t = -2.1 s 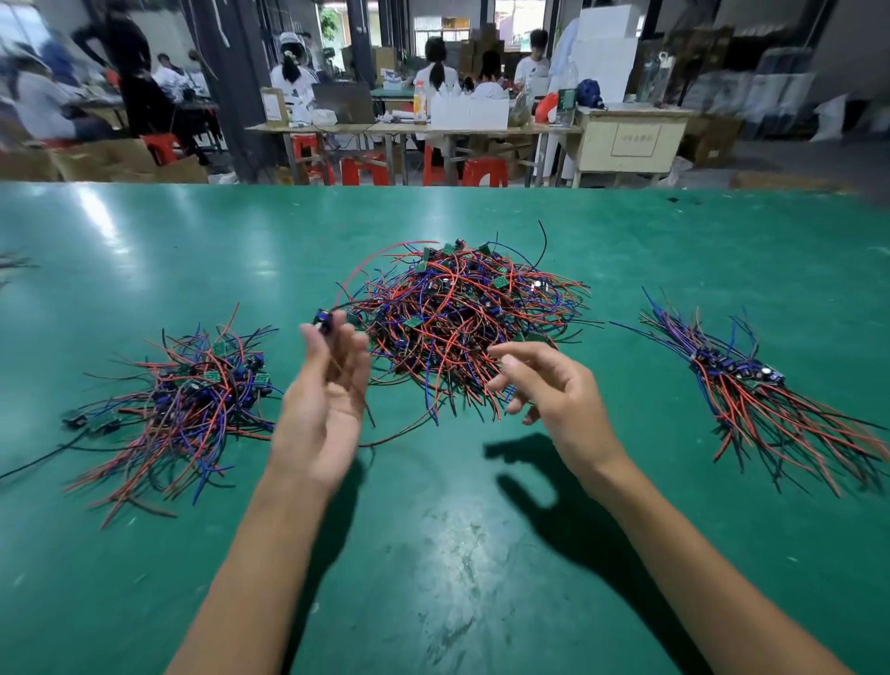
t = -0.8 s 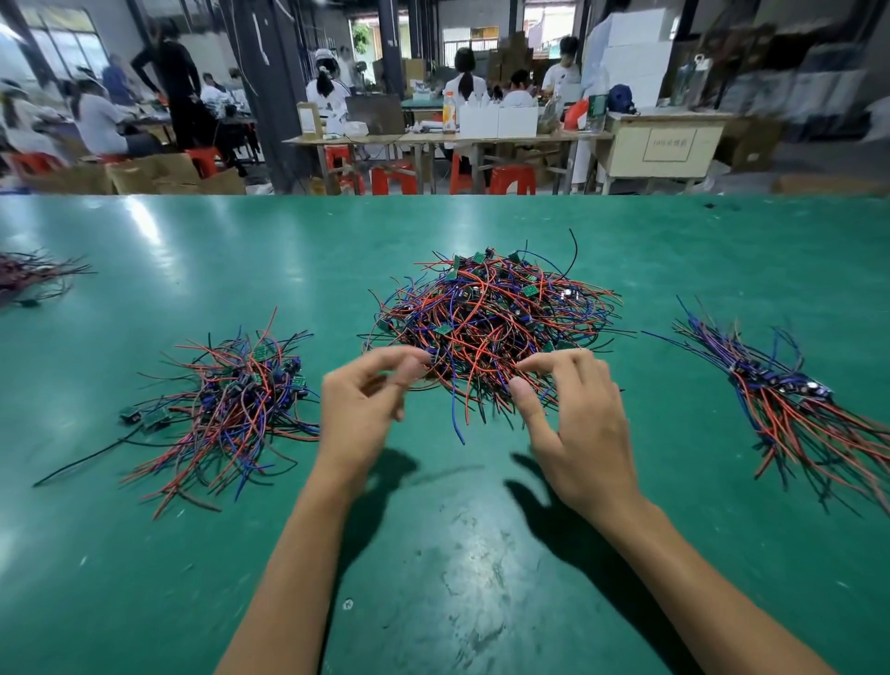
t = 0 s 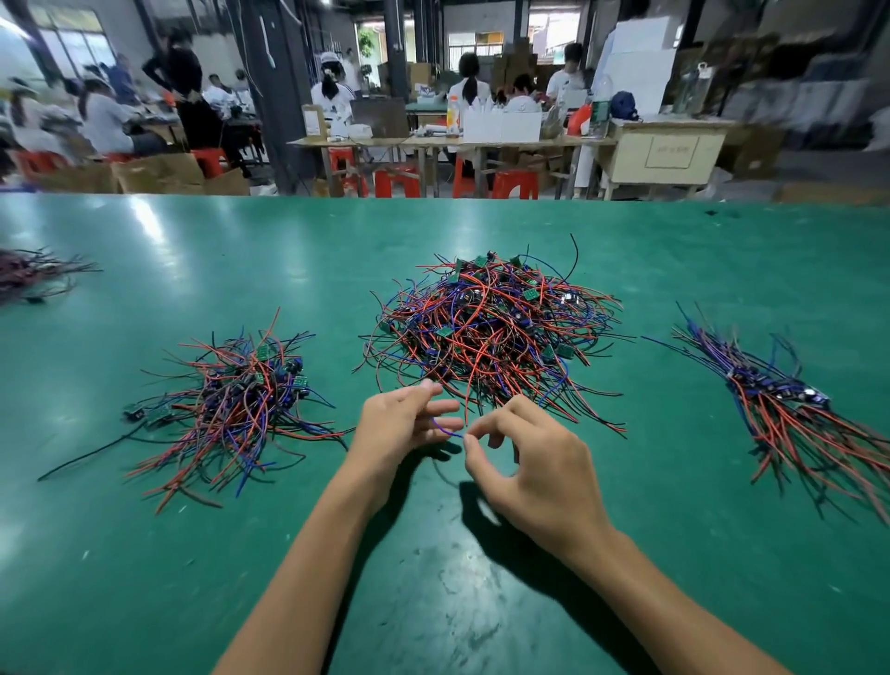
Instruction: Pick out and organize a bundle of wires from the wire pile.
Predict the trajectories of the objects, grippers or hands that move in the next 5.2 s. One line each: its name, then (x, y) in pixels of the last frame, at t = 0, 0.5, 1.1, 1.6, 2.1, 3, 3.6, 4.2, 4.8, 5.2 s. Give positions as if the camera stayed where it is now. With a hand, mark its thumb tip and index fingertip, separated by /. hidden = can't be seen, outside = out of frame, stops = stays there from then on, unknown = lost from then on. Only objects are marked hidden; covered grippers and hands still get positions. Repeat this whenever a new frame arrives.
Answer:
small circuit board with red, black and blue wires: hidden hidden (434, 358) (441, 357) (498, 394) (526, 401) (537, 388) (549, 379) (563, 373) (566, 377)
left hand: (431, 383)/(442, 389) (298, 365)/(274, 323) (440, 359)/(425, 330) (453, 343)/(457, 361) (515, 404)/(515, 382) (523, 412)/(515, 402) (492, 397)/(497, 402) (477, 393)/(476, 396) (468, 395)/(470, 413) (482, 388)/(496, 442)
right hand: (470, 439)/(475, 439) (476, 434)/(471, 415) (468, 450)/(460, 444) (483, 437)/(471, 438) (511, 379)/(509, 375) (541, 375)/(537, 380) (552, 368)/(550, 376) (566, 366)/(565, 374) (584, 358)/(585, 366) (572, 361)/(566, 368)

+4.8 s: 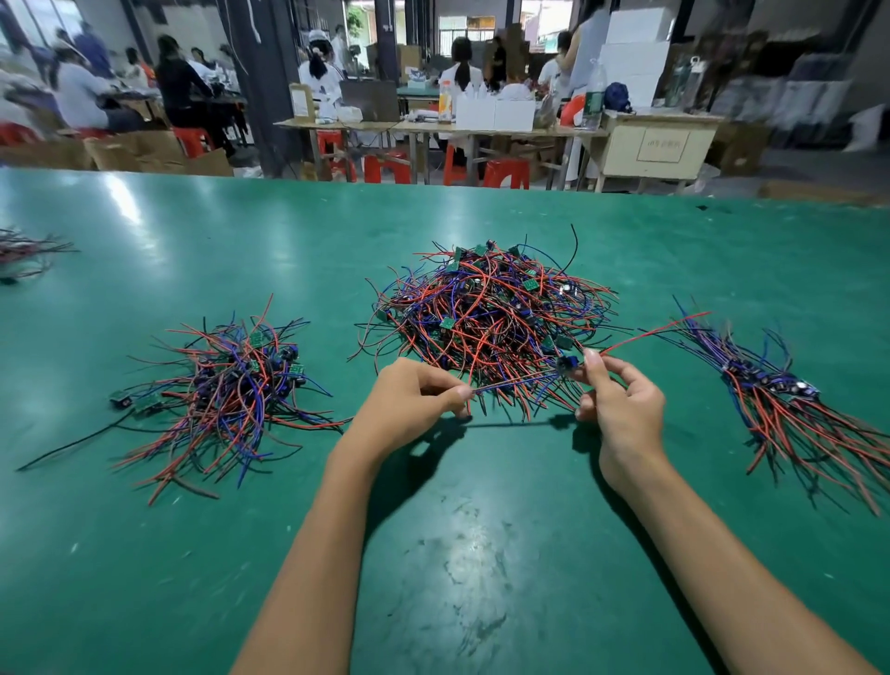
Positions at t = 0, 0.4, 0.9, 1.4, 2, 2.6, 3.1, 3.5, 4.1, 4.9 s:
small circuit board with red, black and blue wires: (566, 363) (569, 367) (509, 413) (509, 419) (478, 434) (503, 373) (527, 360) (588, 370) (530, 414) (523, 451)
left hand: (470, 385)/(472, 403) (489, 378)/(500, 432) (523, 392)/(533, 398) (529, 404)/(539, 413) (509, 419)/(516, 436) (509, 349)/(525, 360) (520, 357)/(519, 353) (540, 375)/(548, 365) (535, 396)/(545, 400) (541, 432)/(552, 455)
right hand: (586, 349)/(587, 357) (575, 352)/(569, 359) (523, 376)/(520, 381) (531, 385)/(504, 386) (581, 370)/(583, 372) (521, 380)/(501, 382) (561, 352)/(546, 370) (586, 342)/(577, 363) (538, 376)/(518, 380) (600, 371)/(582, 376)

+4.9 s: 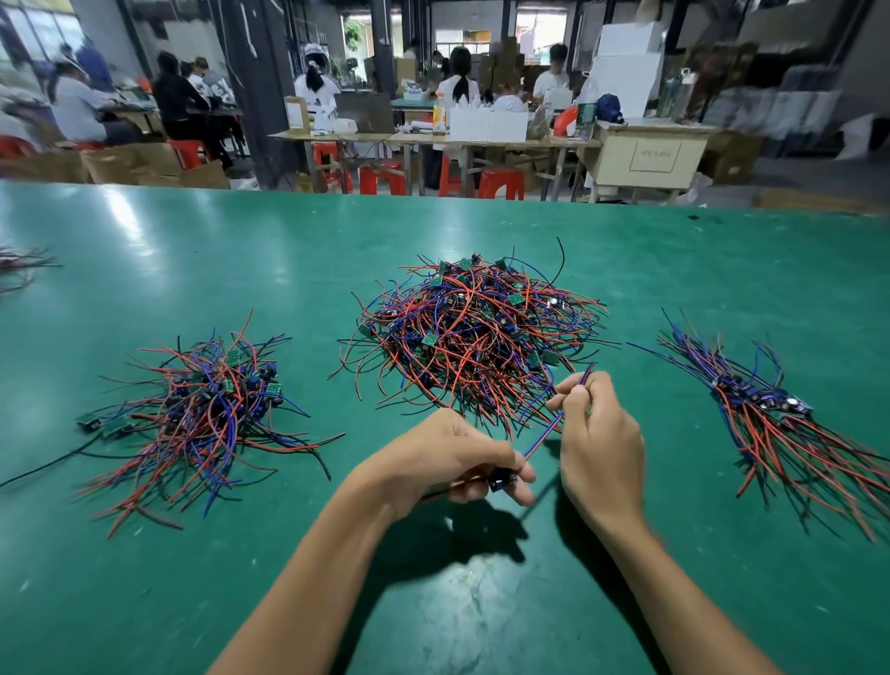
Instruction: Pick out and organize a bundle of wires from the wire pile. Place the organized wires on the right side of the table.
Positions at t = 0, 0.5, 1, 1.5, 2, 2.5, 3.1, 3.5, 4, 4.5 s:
small circuit board with red, black and blue wires: (501, 477) (518, 430) (573, 403) (576, 405) (602, 382) (722, 306) hidden hidden hidden hidden
small circuit board with red, black and blue wires: hidden hidden hidden hidden hidden hidden hidden (570, 392) (546, 425) hidden
left hand: (518, 458)/(528, 483) (493, 440)/(506, 434) (473, 422)/(477, 428) (472, 453)/(491, 432) (508, 441)/(518, 427) (469, 396)/(487, 401) (489, 418)/(498, 420) (517, 421)/(518, 393) (539, 422)/(541, 439) (294, 346)/(298, 320)
right hand: (580, 392)/(563, 396) (624, 380)/(602, 373) (614, 380)/(590, 378) (615, 374)/(587, 372) (616, 369)/(596, 366) (718, 296)/(713, 315) (581, 409)/(551, 376) (580, 377)/(575, 377) (580, 376)/(572, 376) (537, 432)/(544, 417)

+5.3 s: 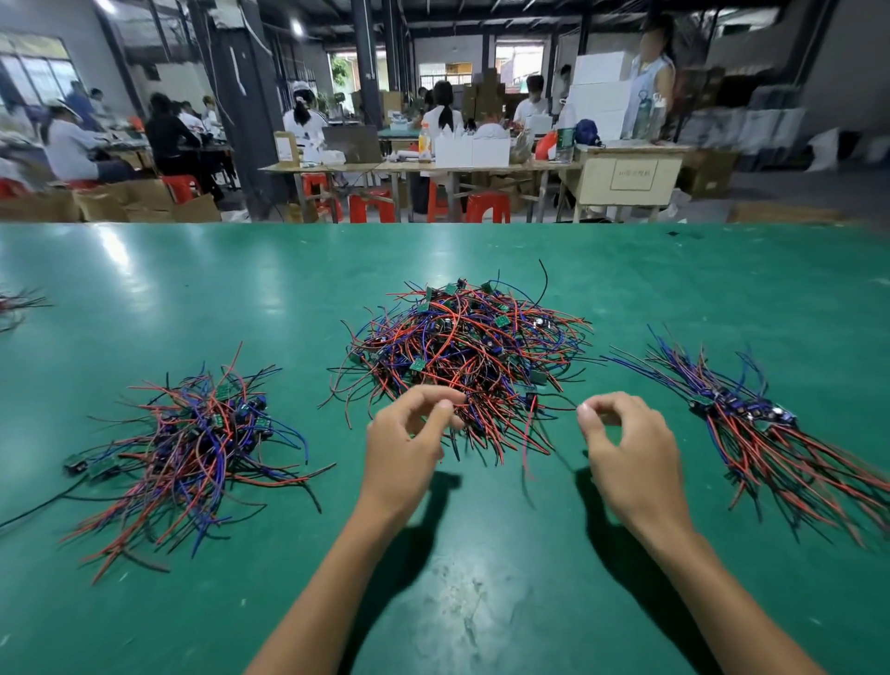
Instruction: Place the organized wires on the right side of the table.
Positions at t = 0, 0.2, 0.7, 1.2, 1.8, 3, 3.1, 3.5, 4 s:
small circuit board with red, black and blue wires: (530, 402) (534, 407) (492, 402) (535, 439) (217, 378) hidden hidden hidden hidden
small circuit board with long red, black and blue wires: hidden hidden hidden hidden hidden (437, 419) (438, 425) (519, 459) (519, 441)
left hand: (443, 404)/(460, 399) (485, 430)/(507, 432) (487, 420)/(508, 423) (516, 459)/(536, 460) (243, 359)/(277, 334) (440, 420)/(435, 407) (444, 418)/(443, 404) (515, 478)/(527, 458) (517, 454)/(508, 431)
right hand: (585, 407)/(583, 415) (567, 407)/(566, 419) (534, 416)/(520, 438) (559, 409)/(541, 406) (512, 458)/(516, 414) (517, 462)/(517, 448) (515, 465)/(513, 449) (515, 454)/(509, 399) (559, 400)/(541, 394)

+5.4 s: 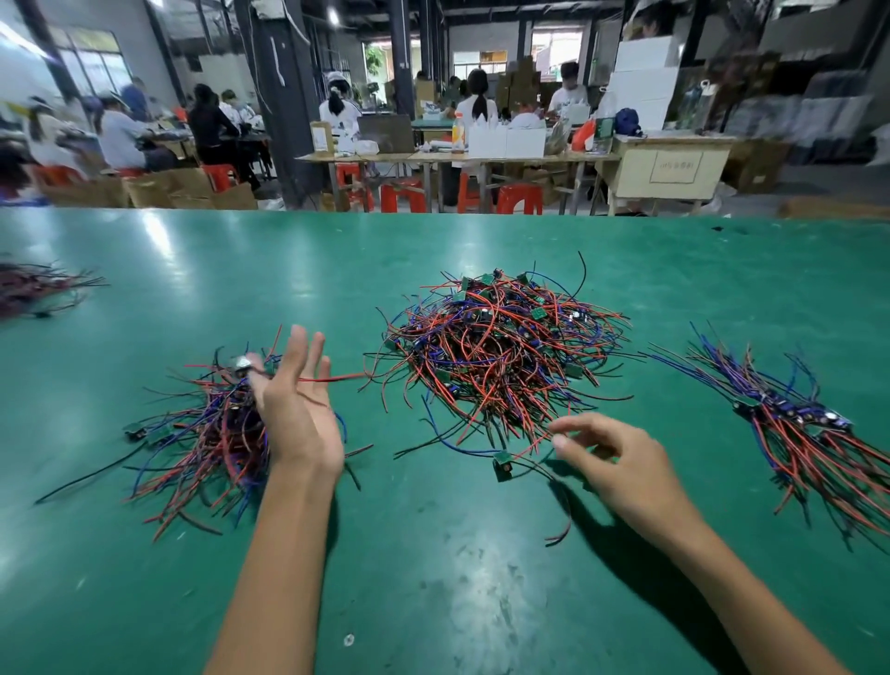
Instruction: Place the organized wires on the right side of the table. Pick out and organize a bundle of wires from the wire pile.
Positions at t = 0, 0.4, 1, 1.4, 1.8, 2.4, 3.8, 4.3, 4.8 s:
small circuit board with long red, black and blue wires: (245, 365) (280, 382) (271, 477) stops
small circuit board with red, black and blue wires: (502, 466) (497, 467) (529, 398) (412, 314) hidden hidden hidden hidden hidden
small circuit board with red, black and blue wires: hidden hidden hidden hidden hidden (458, 412) (507, 434) (515, 449) (514, 450)
left hand: (306, 336)/(269, 346) (369, 357)/(266, 320) (521, 413)/(530, 412) (407, 329)/(434, 323) (420, 376)/(328, 323) (474, 412)/(464, 421) (516, 428)/(532, 433) (523, 440)/(532, 454) (526, 442)/(537, 452)
right hand: (553, 436)/(549, 431) (534, 470)/(538, 457) (566, 417)/(562, 418) (575, 412)/(548, 409) (546, 443)/(532, 437) (547, 454)/(535, 457) (539, 445)/(522, 414) (527, 458)/(537, 451) (559, 413)/(561, 425)

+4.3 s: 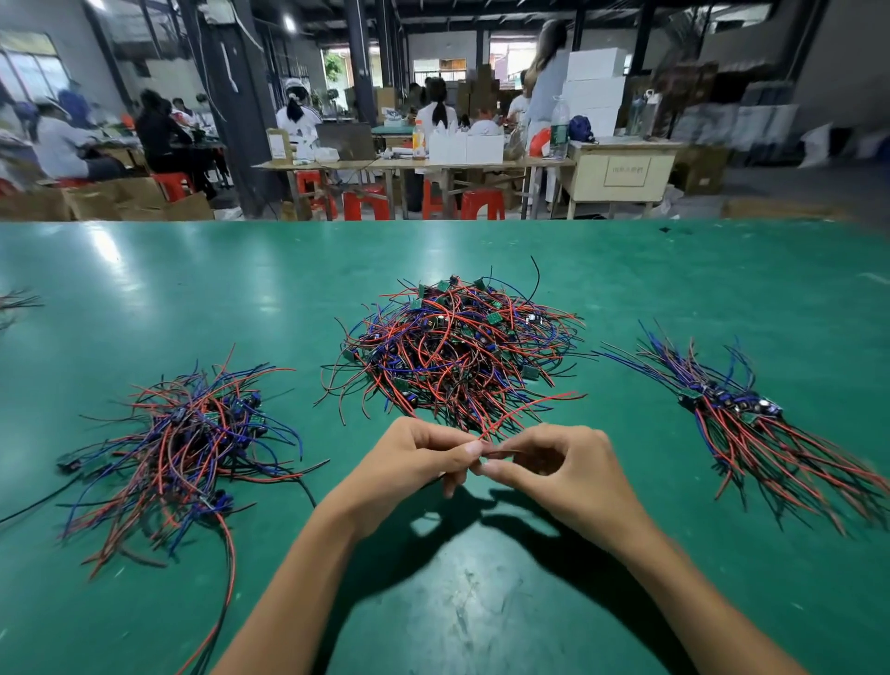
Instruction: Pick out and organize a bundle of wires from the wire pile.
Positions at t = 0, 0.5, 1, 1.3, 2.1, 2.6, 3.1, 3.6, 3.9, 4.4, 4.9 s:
small circuit board with red, black and blue wires: hidden hidden hidden hidden hidden (407, 401) (403, 399) (461, 434) (428, 447) (458, 437) (451, 439)
left hand: (478, 447)/(487, 460) (480, 448)/(492, 457) (478, 470)/(491, 460) (482, 467)/(491, 451) (404, 414)/(415, 385) (408, 412)/(405, 392) (383, 390)/(383, 410) (483, 435)/(468, 448) (532, 469)/(514, 479) (461, 430)/(458, 381) (483, 420)/(482, 436)
right hand: (480, 465)/(491, 457) (510, 418)/(513, 429) (534, 407)/(517, 412) (516, 420)/(505, 423) (499, 441)/(483, 448) (496, 446)/(482, 453) (493, 448)/(481, 456) (484, 452)/(501, 390) (502, 461)/(479, 437) (525, 416)/(513, 415) (543, 395)/(523, 403)

